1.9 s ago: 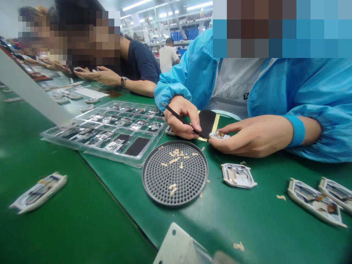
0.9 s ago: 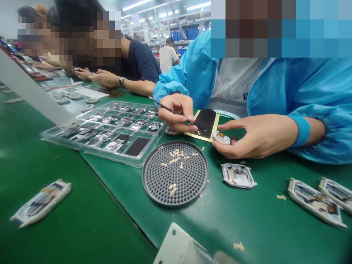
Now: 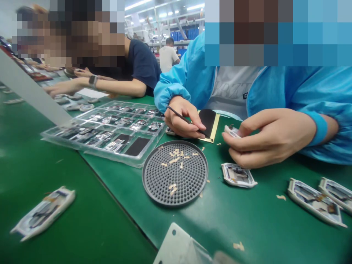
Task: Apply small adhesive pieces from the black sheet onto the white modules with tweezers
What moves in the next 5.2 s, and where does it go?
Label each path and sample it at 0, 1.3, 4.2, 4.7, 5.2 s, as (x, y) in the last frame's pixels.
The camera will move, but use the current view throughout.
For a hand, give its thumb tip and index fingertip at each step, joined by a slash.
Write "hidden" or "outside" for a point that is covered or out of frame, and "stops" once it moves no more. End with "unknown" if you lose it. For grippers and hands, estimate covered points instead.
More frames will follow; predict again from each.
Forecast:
black tweezers: (184, 120) (185, 124) (191, 95) stops
small white module: (233, 133) (224, 133) hidden hidden (236, 122)
left hand: (215, 160)/(211, 158) (201, 135)/(200, 137) unknown
right hand: (241, 128)/(230, 134) (227, 133)/(215, 134) (230, 123)/(218, 125) (220, 122)/(222, 123) (219, 122)/(221, 123)

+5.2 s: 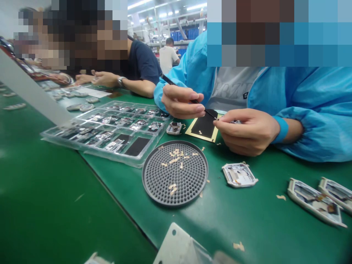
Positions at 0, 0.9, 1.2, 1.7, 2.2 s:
small white module: (229, 122) (228, 123) (224, 127) (219, 130) (216, 133)
left hand: (202, 107)/(200, 110) (199, 97)/(198, 116) (202, 101)/(203, 103) unknown
right hand: (215, 122)/(216, 123) (217, 127)/(220, 131) (216, 127)/(221, 132) (217, 125)/(207, 133) (219, 132)/(205, 134)

